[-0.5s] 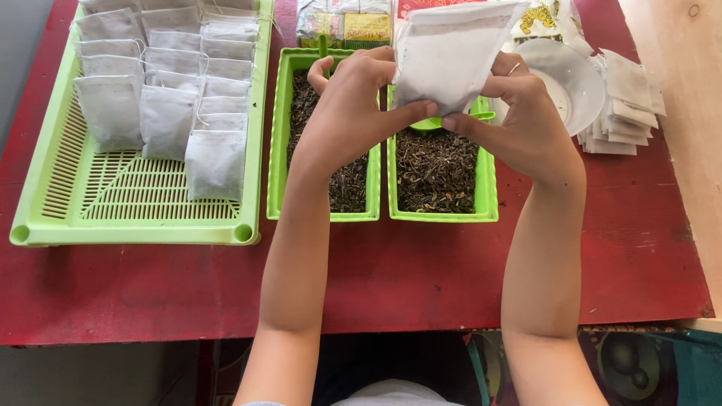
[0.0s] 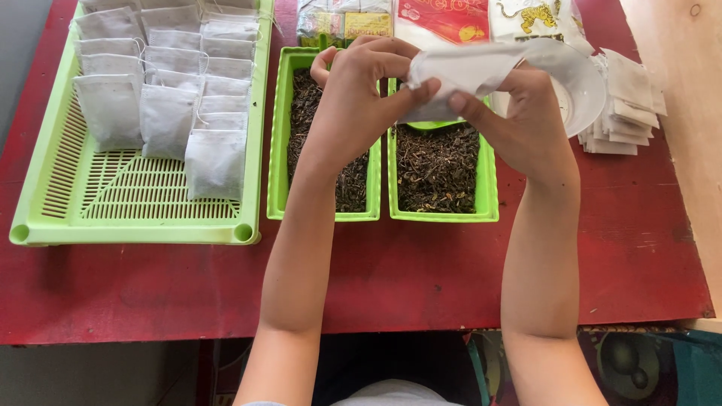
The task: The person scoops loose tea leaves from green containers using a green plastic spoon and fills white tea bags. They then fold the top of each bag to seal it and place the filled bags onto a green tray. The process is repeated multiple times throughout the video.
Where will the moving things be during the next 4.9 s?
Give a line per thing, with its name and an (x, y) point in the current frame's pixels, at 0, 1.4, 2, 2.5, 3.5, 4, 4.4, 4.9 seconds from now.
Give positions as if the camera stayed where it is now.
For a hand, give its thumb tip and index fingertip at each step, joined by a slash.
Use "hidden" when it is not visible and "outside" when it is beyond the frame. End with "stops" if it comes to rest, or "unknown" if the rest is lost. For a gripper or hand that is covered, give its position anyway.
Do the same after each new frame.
white drawstring tea bag: (460, 79) (453, 76) (444, 112) (436, 114) (434, 118) (428, 125) (445, 117) (422, 93)
left hand: (441, 83)/(420, 100) (450, 94)/(435, 80) (452, 94)/(438, 86) (439, 92)/(440, 81) (432, 94)/(428, 90) (435, 94)/(428, 106) (452, 165)/(432, 116) (405, 136)/(382, 117)
right hand: (448, 96)/(457, 97) (464, 89)/(465, 74) (455, 92)/(472, 80) (460, 90)/(458, 79) (450, 86)/(461, 87) (446, 91)/(452, 92) (479, 85)/(480, 76) (474, 107)/(473, 96)

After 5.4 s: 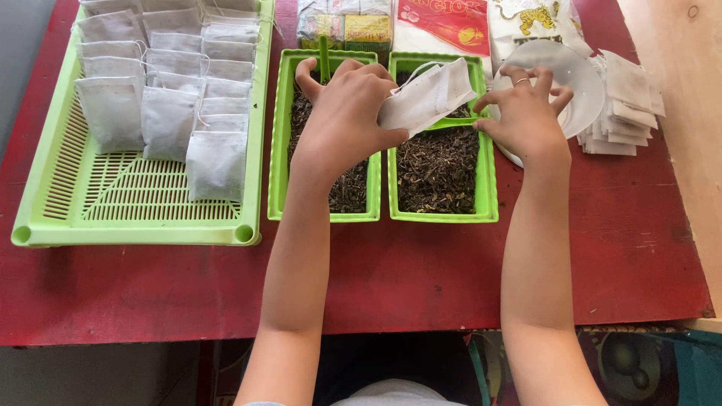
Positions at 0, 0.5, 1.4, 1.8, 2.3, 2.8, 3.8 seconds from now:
white drawstring tea bag: (426, 97) (427, 97) (420, 92) (416, 93) (395, 109) (416, 109) (411, 52)
green plastic spoon: (451, 122) (449, 117) (445, 107) (458, 103) (503, 86) (496, 60) (439, 131)
left hand: (409, 140)/(389, 118) (410, 139)/(390, 119) (401, 131)/(384, 117) (393, 130)/(378, 116) (352, 134)/(357, 133) (387, 148)/(373, 147) (415, 96)/(379, 104)
right hand: (472, 123)/(472, 117) (468, 103)/(472, 90) (455, 94)/(463, 88) (477, 87)/(487, 84) (574, 42)/(571, 56) (572, 40)/(565, 47) (475, 109)/(483, 123)

